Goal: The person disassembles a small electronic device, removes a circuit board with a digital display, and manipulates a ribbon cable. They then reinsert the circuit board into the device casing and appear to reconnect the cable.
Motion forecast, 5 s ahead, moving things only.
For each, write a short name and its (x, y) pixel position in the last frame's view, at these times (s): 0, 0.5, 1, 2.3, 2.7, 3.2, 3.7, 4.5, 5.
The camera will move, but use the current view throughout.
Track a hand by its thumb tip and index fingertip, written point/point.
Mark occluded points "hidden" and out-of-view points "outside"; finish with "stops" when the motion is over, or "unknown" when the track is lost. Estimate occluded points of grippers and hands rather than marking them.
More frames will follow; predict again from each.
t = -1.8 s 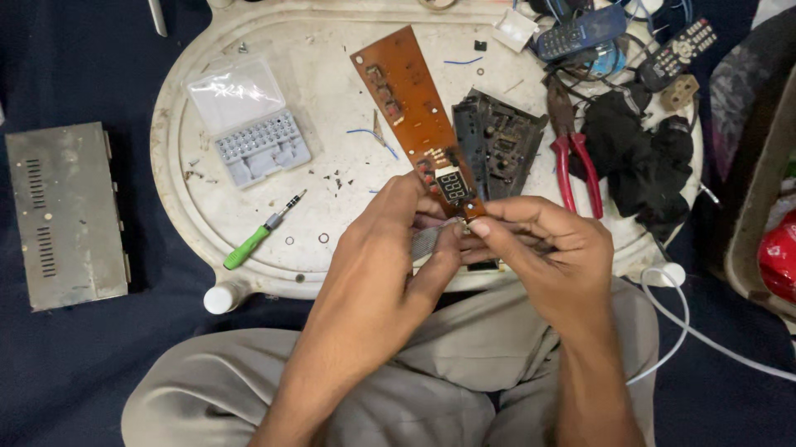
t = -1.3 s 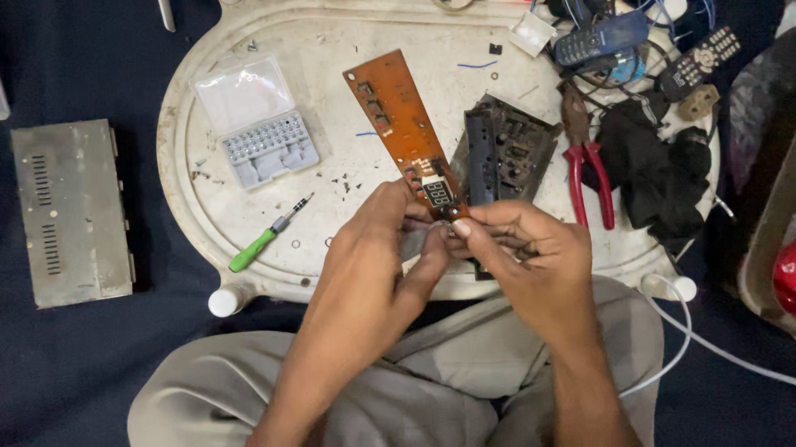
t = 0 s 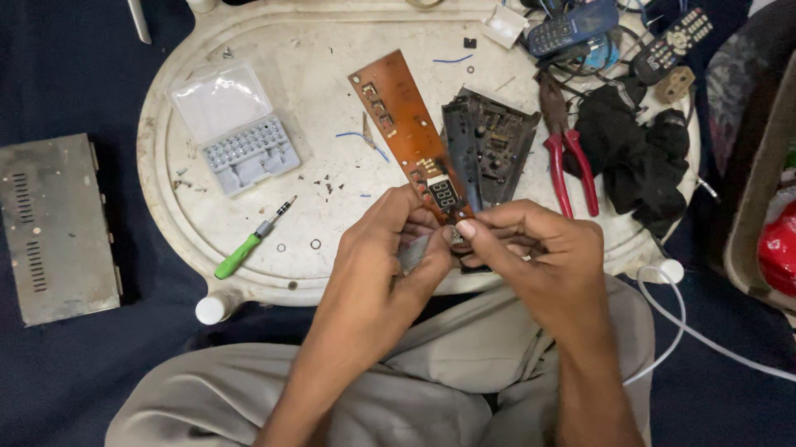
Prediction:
orange display circuit board: (412, 139) (407, 144) (399, 149) (365, 167) (372, 167) (370, 172) (370, 169) (368, 192) (372, 212)
grey ribbon cable: (415, 252) (409, 243) (431, 234) (412, 243) (416, 242) (434, 225) (431, 250) (439, 256) (453, 269)
left hand: (445, 245)/(441, 204) (441, 231)/(437, 210) (436, 224)/(437, 210) (437, 243)/(427, 192) (438, 241)/(430, 195) (438, 228)/(431, 204) (424, 204)/(426, 190) (435, 223)/(428, 212) (440, 237)/(437, 232)
right hand: (472, 231)/(470, 220) (468, 217)/(461, 212) (458, 224)/(458, 216) (461, 230)/(456, 212) (464, 232)/(462, 214) (465, 230)/(460, 210) (471, 225)/(473, 197) (485, 230)/(479, 205) (496, 235)/(491, 209)

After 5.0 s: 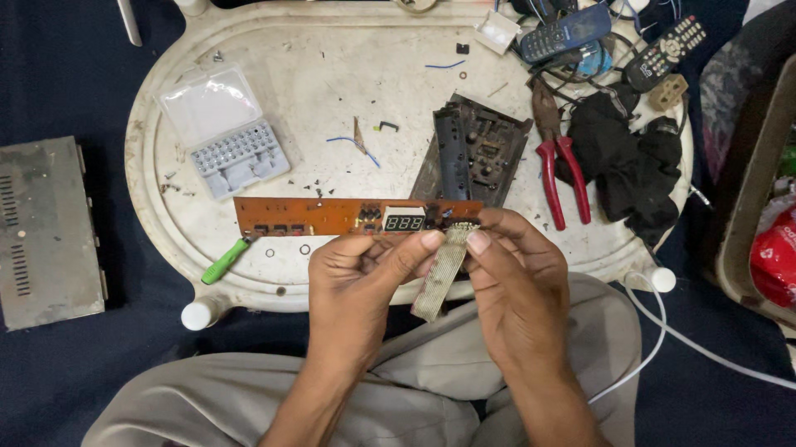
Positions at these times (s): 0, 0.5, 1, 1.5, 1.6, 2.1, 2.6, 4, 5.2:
orange display circuit board: (358, 217) (355, 217) (357, 237) (355, 231) (355, 235) (351, 231) (357, 251) (358, 234) (363, 241)
left hand: (426, 243)/(424, 238) (424, 241)/(422, 236) (428, 249)/(430, 232) (424, 250)/(424, 231) (425, 254)/(426, 232) (423, 248)/(423, 224) (429, 253)/(426, 213) (423, 248)/(423, 219) (429, 248)/(426, 213)

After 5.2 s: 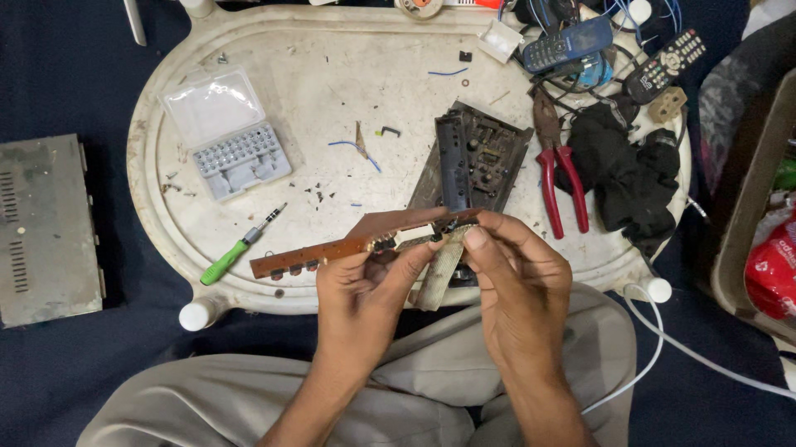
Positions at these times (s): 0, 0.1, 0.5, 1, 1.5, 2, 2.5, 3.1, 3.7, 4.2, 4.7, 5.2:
orange display circuit board: (363, 246) (363, 244) (362, 237) (359, 222) (367, 224) (351, 215) (353, 202) (393, 193) (406, 153) (523, 108) (510, 116) (538, 110)
grey ribbon cable: (439, 273) (440, 273) (438, 273) (432, 270) (433, 263) (429, 243) (426, 237) (433, 273) (431, 240) (445, 208) (424, 177) (441, 175)
left hand: (428, 255)/(427, 220) (429, 255)/(429, 220) (428, 252)/(431, 223) (426, 245)/(426, 213) (430, 246)/(434, 219) (427, 244)/(411, 211) (428, 241)/(411, 210) (438, 253)/(441, 225) (427, 223)/(430, 188) (399, 243)/(394, 215) (389, 206)/(380, 184) (395, 213)/(394, 184)
right hand: (482, 239)/(478, 217) (481, 238)/(478, 216) (478, 240)/(478, 216) (472, 243)/(474, 217) (474, 235)/(470, 218) (457, 242)/(454, 226) (450, 240)/(448, 222) (468, 217)/(449, 209) (471, 227)/(466, 204) (537, 203)/(533, 183) (521, 194)/(516, 172) (535, 194)/(536, 178)

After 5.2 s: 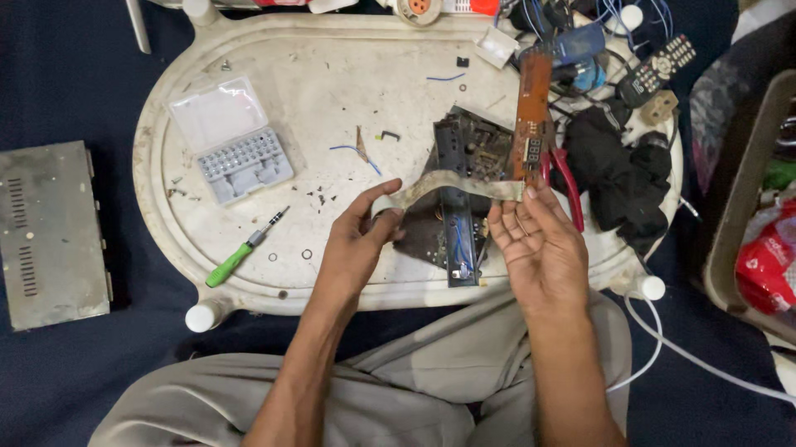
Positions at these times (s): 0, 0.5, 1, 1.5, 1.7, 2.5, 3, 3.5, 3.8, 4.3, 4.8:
orange display circuit board: (532, 118) (560, 115) (546, 103) (507, 114) (508, 116) (488, 118) (513, 109) (550, 115) (554, 124) (534, 135) (529, 137)
grey ribbon cable: (439, 180) (457, 168) (440, 165) (409, 171) (410, 172) (419, 198) (409, 183) (444, 159) (462, 155) (446, 162) (445, 169)
black plastic front panel: (455, 204) (454, 207) (424, 178) (370, 169) (376, 168) stops
left hand: (395, 217)/(394, 189) (454, 243)/(434, 242) (417, 226)/(405, 225) (363, 209)/(358, 213) (363, 215)/(362, 213) (343, 198)/(350, 190) (342, 198)/(316, 181) (359, 187)/(385, 185) (417, 215)/(426, 212) (437, 228)/(432, 243) (446, 240)/(453, 231)
right hand: (531, 199)/(531, 183) (538, 199)/(537, 181) (536, 190)/(529, 174) (505, 195)/(502, 176) (506, 190)/(506, 174) (497, 202)/(488, 181) (513, 197)/(511, 170) (545, 199)/(542, 179) (543, 200)/(538, 183) (520, 203)/(521, 190) (519, 207)/(520, 190)

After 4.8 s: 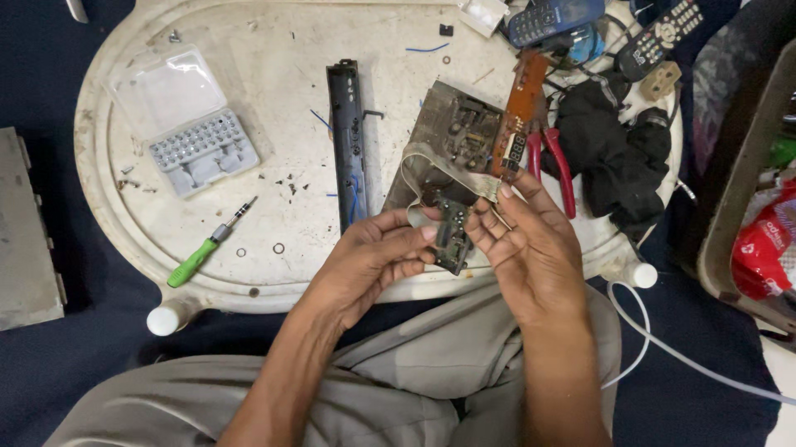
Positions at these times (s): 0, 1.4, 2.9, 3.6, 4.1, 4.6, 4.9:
orange display circuit board: (520, 115) (496, 130) (492, 130) (489, 131) stops
grey ribbon cable: (427, 153) (423, 171) (427, 175) stops
left hand: (428, 232)/(437, 220) (424, 227)/(399, 208) (423, 226)/(413, 200) (422, 224)/(413, 197) (424, 226)/(409, 203) (422, 227)/(410, 198) (425, 230)/(415, 205)
right hand: (507, 195)/(509, 175) (485, 192)/(488, 178) (475, 192)/(483, 178) stops

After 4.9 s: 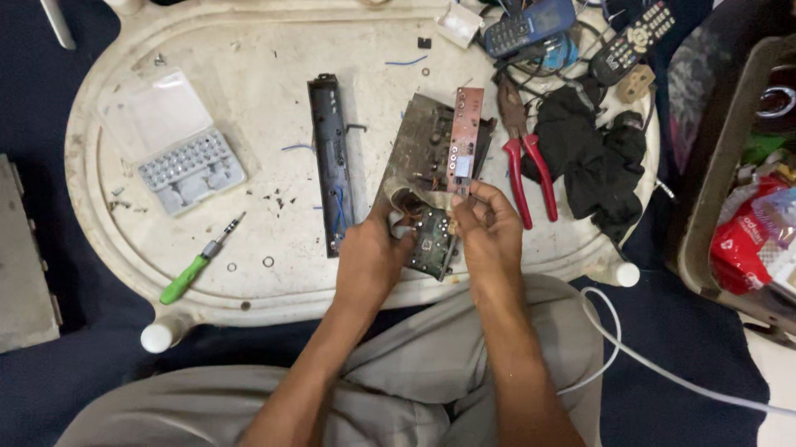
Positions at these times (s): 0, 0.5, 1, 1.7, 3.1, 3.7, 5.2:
orange display circuit board: (464, 140) (466, 141) (463, 146) (464, 152) (473, 140) (447, 137) (446, 110)
grey ribbon cable: (408, 187) (409, 192) (406, 190) (406, 186) (412, 197) (399, 206) (426, 199)
black plastic front panel: (332, 164) (332, 164) (332, 164) (332, 164) (332, 164) (345, 164) (386, 156)
left hand: (410, 238)/(399, 214) (411, 235)/(400, 215) (410, 235)/(398, 211) (410, 235)/(377, 215) (347, 164)/(368, 162) (344, 183)/(321, 167) (380, 192)/(366, 150)
right hand: (456, 201)/(460, 187) (457, 203)/(461, 188) (456, 206)/(459, 191) (457, 208)/(463, 193) (465, 208)/(472, 184) (452, 213)/(455, 181) (456, 197)/(457, 160)

